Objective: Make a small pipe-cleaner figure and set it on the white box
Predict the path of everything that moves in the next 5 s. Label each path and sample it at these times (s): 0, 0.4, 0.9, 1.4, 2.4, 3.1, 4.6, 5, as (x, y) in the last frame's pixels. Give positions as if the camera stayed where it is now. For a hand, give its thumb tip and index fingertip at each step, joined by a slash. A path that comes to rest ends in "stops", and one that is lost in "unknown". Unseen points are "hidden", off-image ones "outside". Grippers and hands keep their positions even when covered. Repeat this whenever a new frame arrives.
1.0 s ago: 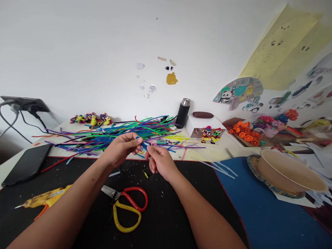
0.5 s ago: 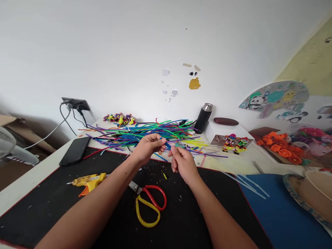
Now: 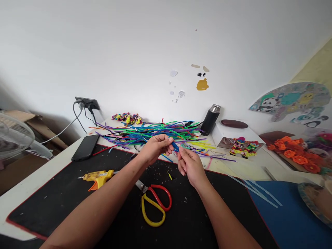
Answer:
folded blue pipe cleaner: (175, 147) (175, 146) (175, 145) (199, 134) (193, 136) (191, 135) (180, 140) (178, 140)
bunch of multicolored pipe cleaners: (153, 133) (153, 133) (153, 133) (153, 133) (157, 131) stops
left hand: (175, 139)/(171, 144) (176, 138)/(169, 144) (176, 136)/(169, 144) (166, 150)/(170, 145) (163, 132)/(165, 125) (160, 129)/(160, 125) (151, 123)/(152, 114) (151, 125)/(150, 125)
right hand: (180, 146)/(179, 159) (180, 146)/(178, 159) (179, 146)/(178, 160) (205, 136)/(199, 147) (198, 137)/(192, 148) (197, 137)/(192, 150) (186, 141)/(182, 153) (184, 142)/(180, 155)

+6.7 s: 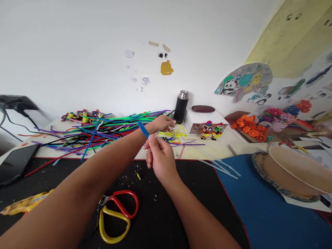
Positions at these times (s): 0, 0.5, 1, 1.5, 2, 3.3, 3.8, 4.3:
folded blue pipe cleaner: (144, 130) (141, 131) (137, 134) (136, 135) (132, 137) (133, 137) (155, 124) (154, 124)
bunch of multicolored pipe cleaners: (114, 128) (120, 126) (123, 126) (124, 126) (124, 125) (121, 126) (111, 128) (111, 128)
left hand: (177, 122)/(176, 126) (130, 124)/(129, 127) (123, 129)/(125, 131) (122, 127)/(125, 127) (123, 128)/(123, 129) (131, 120)/(129, 122) (160, 141)/(157, 144) (140, 148)/(140, 147)
right hand: (151, 133)/(147, 149) (147, 136)/(144, 151) (143, 137)/(142, 153) (141, 139)/(140, 154) (138, 141)/(138, 156) (139, 140)/(138, 155) (162, 126)/(156, 142) (160, 128)/(155, 143)

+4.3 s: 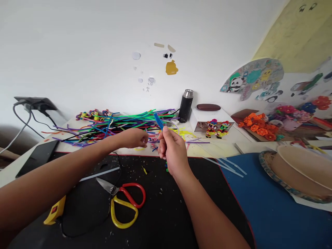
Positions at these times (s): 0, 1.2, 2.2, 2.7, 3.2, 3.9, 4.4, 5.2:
folded blue pipe cleaner: (159, 121) (148, 127) (141, 133) (139, 134) (134, 138) (131, 142) (132, 141) (150, 131)
bunch of multicolored pipe cleaners: (120, 124) (120, 124) (126, 117) (124, 119) (128, 123) (122, 116) (105, 126) (105, 126)
right hand: (165, 125)/(160, 139) (154, 131)/(151, 146) (146, 136)/(145, 151) (144, 137)/(144, 152) (139, 141)/(141, 156) (136, 146)/(138, 160) (137, 145)/(139, 159) (155, 131)/(155, 145)

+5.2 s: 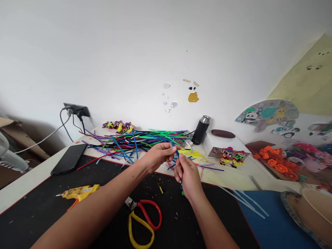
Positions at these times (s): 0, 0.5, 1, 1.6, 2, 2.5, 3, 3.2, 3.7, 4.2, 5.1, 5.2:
folded blue pipe cleaner: (176, 151) (171, 155) (171, 155) (170, 156) (171, 155) (169, 156) (170, 156) (170, 155) (169, 155) (168, 153) (167, 155) (167, 157)
short pink pipe cleaner piece: (177, 147) (173, 151) (173, 152) (170, 151) (171, 152) (172, 153) stops
left hand: (179, 148)/(178, 152) (173, 151)/(171, 154) (173, 151)/(171, 152) (171, 148)/(167, 152) (172, 152)/(172, 151) (173, 154)/(168, 155) (173, 153)/(168, 155) (173, 152)/(169, 154) (172, 153)/(169, 154) (171, 151)/(166, 154) (171, 155)/(165, 157) (171, 158)/(165, 159)
right hand: (181, 152)/(177, 165) (175, 154)/(172, 166) (175, 155)/(173, 168) (175, 155)/(173, 170) (176, 154)/(174, 169) (174, 155)/(171, 169) (174, 156)/(172, 169) (174, 156)/(172, 170) (175, 155)/(171, 169) (172, 156)/(167, 164) stops

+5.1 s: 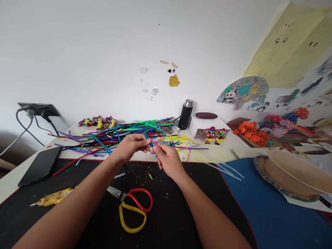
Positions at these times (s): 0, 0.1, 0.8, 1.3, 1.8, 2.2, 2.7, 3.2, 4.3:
folded blue pipe cleaner: (150, 143) (151, 145) (151, 148) (153, 145) (154, 153) (157, 150) (156, 149) stops
left hand: (154, 142)/(149, 145) (154, 144)/(149, 147) (156, 158)/(151, 160) (158, 152)/(151, 157) (156, 157)/(153, 161) (159, 153)/(154, 158) (163, 155)/(155, 159) (158, 152)/(152, 160) (151, 148)/(152, 154)
right hand: (154, 145)/(152, 154) (155, 145)/(152, 154) (154, 145)/(156, 157) (157, 142)/(158, 150) (153, 146)/(152, 149) (157, 143)/(159, 147) (157, 142)/(159, 146) (155, 144)/(155, 149) (154, 144)/(156, 154)

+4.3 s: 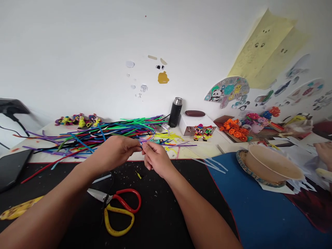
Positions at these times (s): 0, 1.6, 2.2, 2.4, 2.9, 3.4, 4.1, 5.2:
left hand: (139, 147)/(140, 153) (146, 144)/(138, 154) (145, 147)/(142, 155) (144, 148)/(141, 157) (144, 147)/(141, 155) (143, 146)/(142, 152) (147, 145)/(141, 156) (148, 145)/(140, 155)
right hand: (142, 142)/(144, 153) (145, 139)/(148, 153) (147, 139)/(148, 153) (144, 142)/(144, 155) (145, 140)/(147, 154) (148, 138)/(149, 153) stops

